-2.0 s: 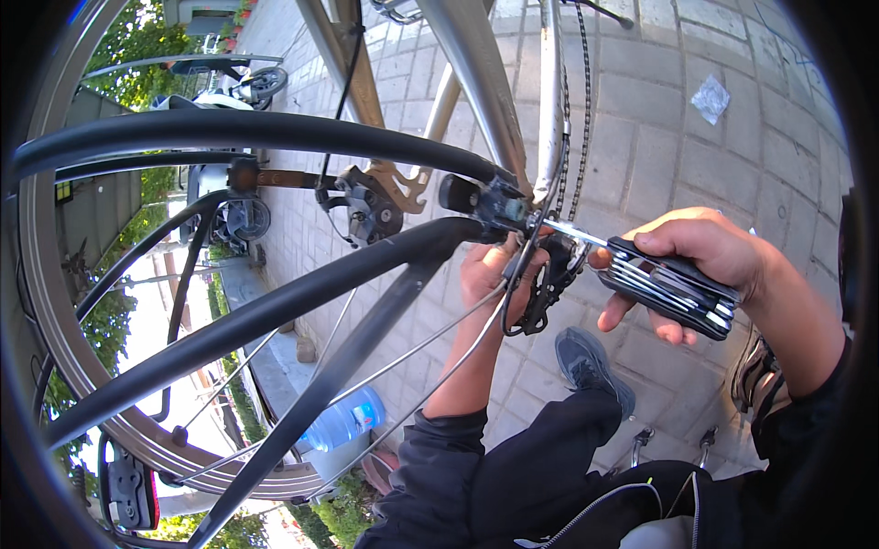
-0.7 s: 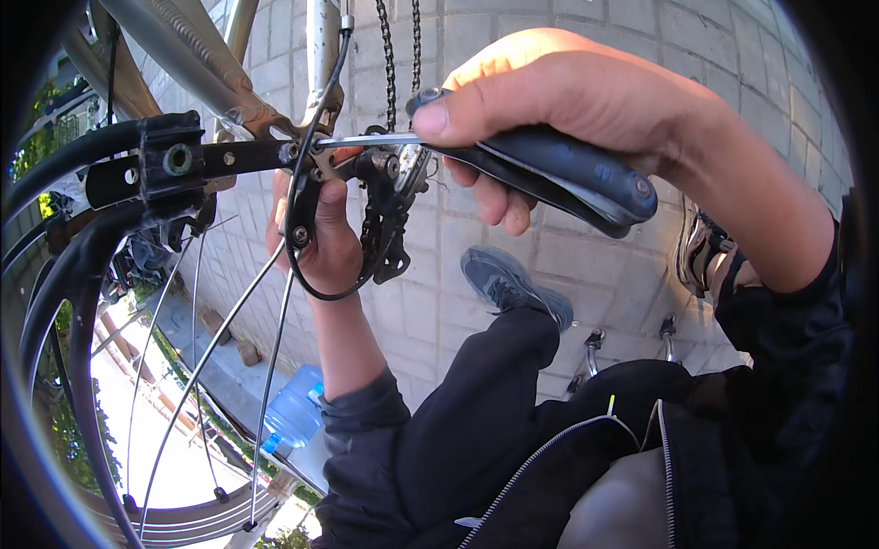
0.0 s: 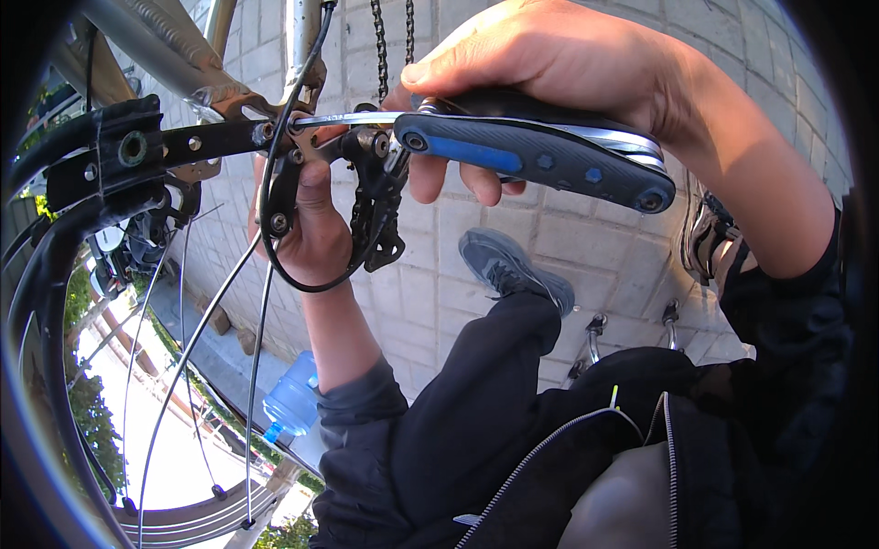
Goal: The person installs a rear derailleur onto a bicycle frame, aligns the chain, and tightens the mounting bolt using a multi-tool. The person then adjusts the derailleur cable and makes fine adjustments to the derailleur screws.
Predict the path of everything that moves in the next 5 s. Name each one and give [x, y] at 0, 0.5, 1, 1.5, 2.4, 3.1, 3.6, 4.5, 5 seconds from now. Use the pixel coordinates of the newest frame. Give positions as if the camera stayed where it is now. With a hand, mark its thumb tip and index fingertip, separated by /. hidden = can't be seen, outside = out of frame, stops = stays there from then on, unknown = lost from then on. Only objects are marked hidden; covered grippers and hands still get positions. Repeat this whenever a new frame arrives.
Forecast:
black and blue folding multi-tool: [533, 154] [539, 223] [487, 195] [489, 182] [473, 177] [529, 217] [536, 169] [469, 144] [495, 155]
rear derailleur with silver hanger: [376, 185] [378, 191] [376, 186] [383, 178] [385, 196] [389, 172] [392, 165] [391, 171] [390, 177]
small silver mounting bolt: [294, 122] [295, 111] [291, 122] [295, 117] [301, 113] [310, 111] stops
left hand: [317, 155]/[309, 127] [312, 156]/[306, 127] [317, 153]/[314, 130] [325, 150]/[317, 126] [325, 144]/[329, 126] [324, 147]/[322, 112] [325, 151]/[318, 113] [328, 148]/[326, 119] [330, 149]/[323, 119]
right hand: [375, 41]/[431, 153] [384, 150]/[398, 159] [348, 92]/[379, 159] [317, 65]/[363, 166] [380, 82]/[388, 172] [462, 130]/[437, 157] [552, 191]/[497, 111] [529, 171]/[435, 110] [514, 196]/[445, 127]

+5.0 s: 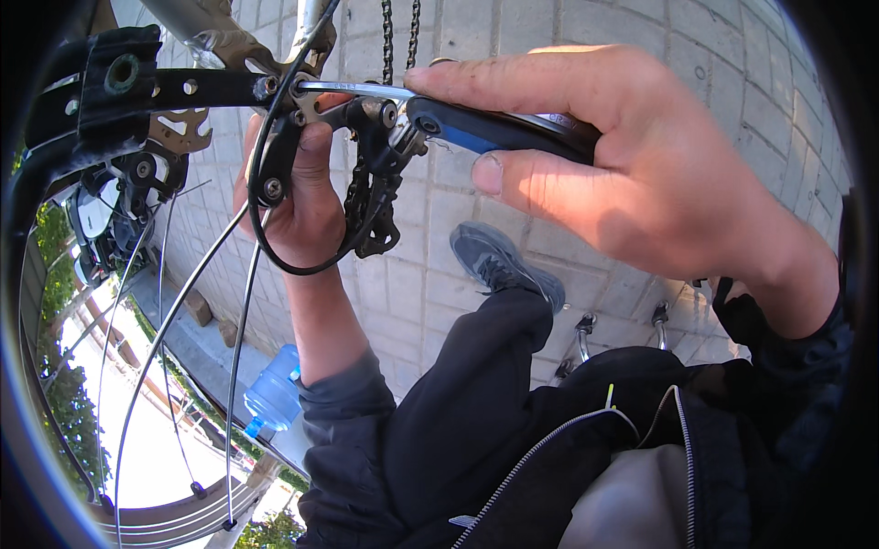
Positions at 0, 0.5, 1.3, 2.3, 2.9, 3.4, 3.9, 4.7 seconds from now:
black and blue folding multi-tool: [501, 129] [575, 21] [587, 214] [589, 167] [605, 132] [627, 153] stops
rear derailleur with silver hanger: [378, 165] [467, 48] [467, 48] [467, 48] [454, 53] [456, 93] [442, 123] [430, 162]
small silver mounting bolt: [299, 85] [411, 140] [506, 157] [545, 127] [560, 143] hidden hidden [588, 135]
left hand: [319, 128]/[313, 98] [354, 130]/[351, 124] [322, 133]/[332, 127] [402, 99]/[397, 94] [408, 44]/[415, 37] [419, 92]/[425, 82] [407, 118]/[407, 102] [422, 199]/[395, 115]
right hand: [512, 182]/[442, 107] [480, 95]/[438, 9] [562, 158]/[530, 173] [585, 138]/[569, 145] [593, 137]/[599, 118] [499, 112]/[514, 65] [434, 165]/[441, 87] [423, 210]/[425, 134]

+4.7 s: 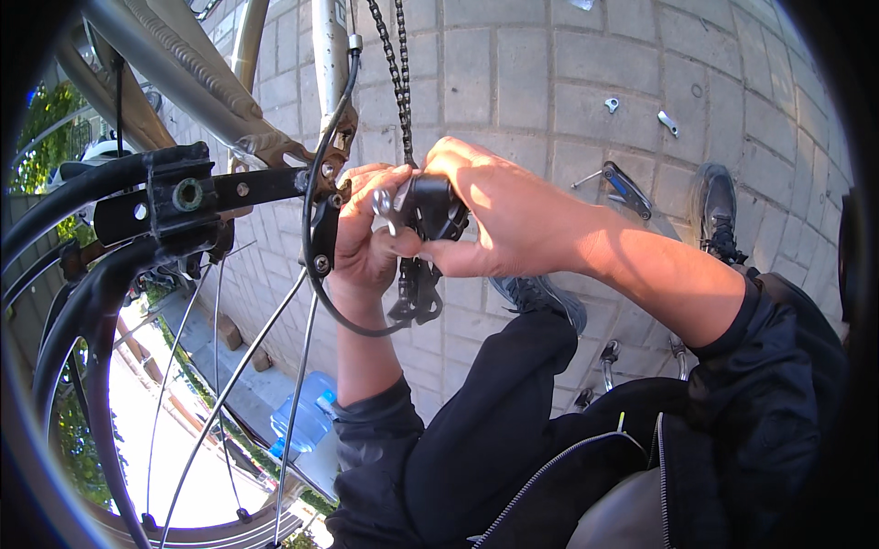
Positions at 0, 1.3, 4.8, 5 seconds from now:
black and blue folding multi-tool: [626, 189] [626, 189] [618, 172] [617, 172]
rear derailleur with silver hanger: [429, 226] [417, 221] [462, 188] [451, 190]
small silver mounting bolt: [574, 185] hidden [569, 189] [549, 183]
left hand: [425, 254]/[405, 175] [347, 232]/[335, 163] [359, 218]/[305, 164] [342, 228]/[300, 173]
right hand: [433, 258]/[435, 188] [427, 230]/[407, 181] [618, 201]/[609, 162] [603, 201]/[592, 166]

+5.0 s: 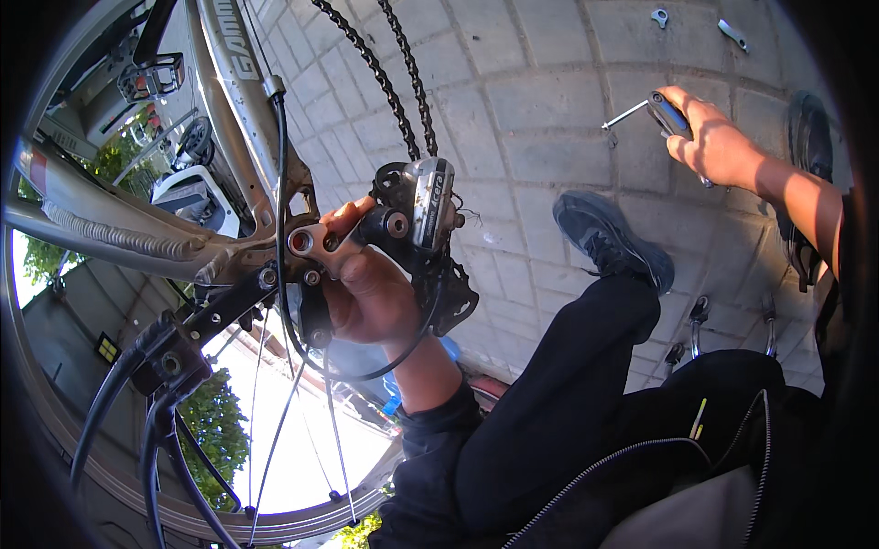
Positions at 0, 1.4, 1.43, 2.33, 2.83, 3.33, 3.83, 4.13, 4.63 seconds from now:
black and blue folding multi-tool: [674, 124] [451, 207] [452, 212] [480, 174] [492, 171] [577, 145] [582, 199] [551, 185] [576, 203]
rear derailleur with silver hanger: [420, 233] [428, 256] [429, 256] [420, 243] [416, 249] [412, 251] [416, 248] stops
small silver mounting bolt: [606, 126] [291, 246] [290, 247] [279, 249] [290, 251] [284, 263] [264, 294] [274, 282] [279, 274]
left hand: [347, 271]/[298, 224] [354, 254]/[299, 221] [355, 254]/[297, 220] [366, 243]/[317, 217] [377, 245]/[317, 214] [374, 252]/[321, 212] [377, 237]/[329, 215] [374, 241]/[325, 214] [350, 225]/[327, 204]
right hand: [674, 141]/[654, 97] [457, 235]/[320, 200] [453, 240]/[319, 201] [477, 204]/[382, 166] [478, 239]/[413, 182] [408, 283]/[432, 239] [304, 263]/[397, 300] [333, 300]/[406, 283] [377, 297]/[436, 252]

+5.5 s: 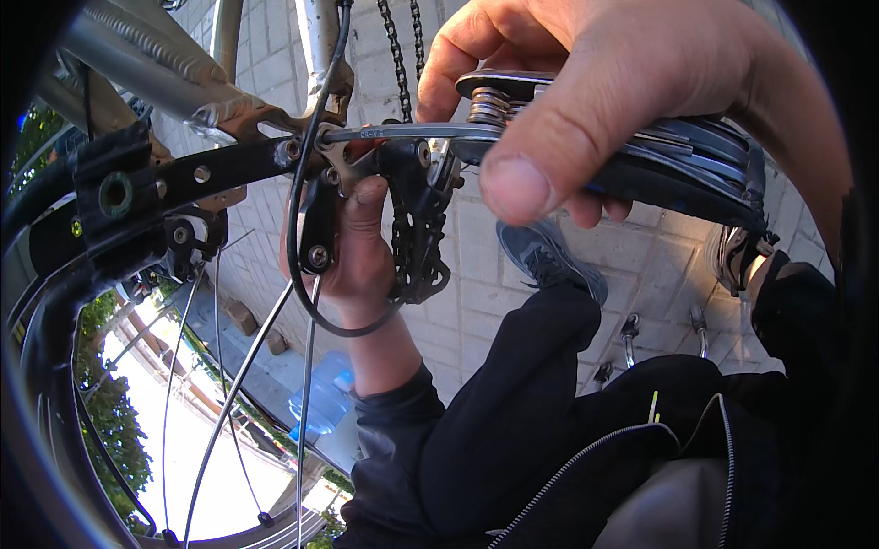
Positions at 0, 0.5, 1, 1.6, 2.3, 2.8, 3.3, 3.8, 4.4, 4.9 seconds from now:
black and blue folding multi-tool: [625, 151] [578, 192] [559, 177] [458, 115] [608, 168] [591, 190] [363, 128] [564, 205] [656, 173] [653, 143]
small silver mounting bolt: [325, 137] [313, 163] [309, 158] [323, 145] [313, 149] [312, 145] [330, 134] [301, 162] hidden hidden
left hand: [372, 194]/[333, 156] [367, 189]/[323, 149] [385, 175]/[345, 135] [381, 178]/[350, 148] [382, 175]/[351, 140] [382, 171]/[356, 135] [379, 174]/[345, 136] [376, 172]/[364, 138] [368, 177]/[341, 138] [354, 184]/[348, 156]
right hand: [462, 185]/[473, 141] [417, 166]/[473, 167] [386, 161]/[419, 150] [461, 136]/[380, 102] [401, 190]/[436, 197] [401, 82]/[509, 201] [415, 133]/[418, 120] [365, 146]/[413, 209] [615, 110]/[610, 127] [628, 136]/[631, 109]

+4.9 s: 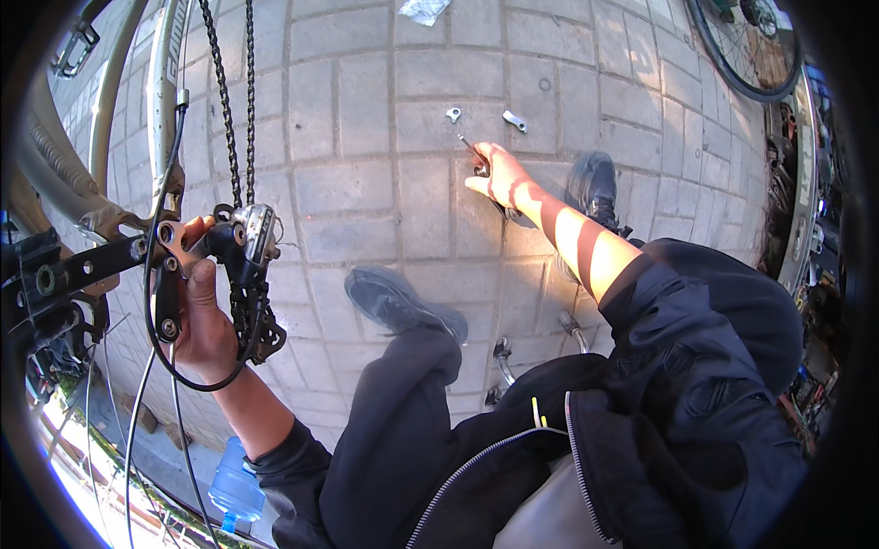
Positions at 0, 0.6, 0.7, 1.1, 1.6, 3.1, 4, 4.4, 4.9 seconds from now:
black and blue folding multi-tool: [492, 178] [500, 180] [497, 176] [494, 172] [460, 156] [348, 156] [335, 163] [347, 179] [352, 222]
rear derailleur with silver hanger: [251, 268] [252, 266] [246, 271] [250, 266] [248, 271] [248, 268] [249, 277] [249, 275] [242, 286]
small silver mounting bolt: hidden hidden hidden hidden [374, 104] [162, 235] [162, 231] [166, 226] [159, 234]
left hand: [198, 264]/[193, 238] [198, 260]/[190, 229] [194, 264]/[186, 231] [201, 261]/[193, 235] [214, 258]/[191, 224] [220, 253]/[193, 227] [199, 276]/[164, 243] [200, 270]/[170, 229] [204, 273]/[173, 243]
right hand: [466, 177]/[469, 151] [495, 204]/[513, 172] [495, 203]/[512, 176] [484, 197]/[495, 185] [471, 176]/[454, 144] [386, 206]/[294, 173] [403, 239]/[332, 178] [411, 244]/[334, 177] [413, 243]/[330, 171]

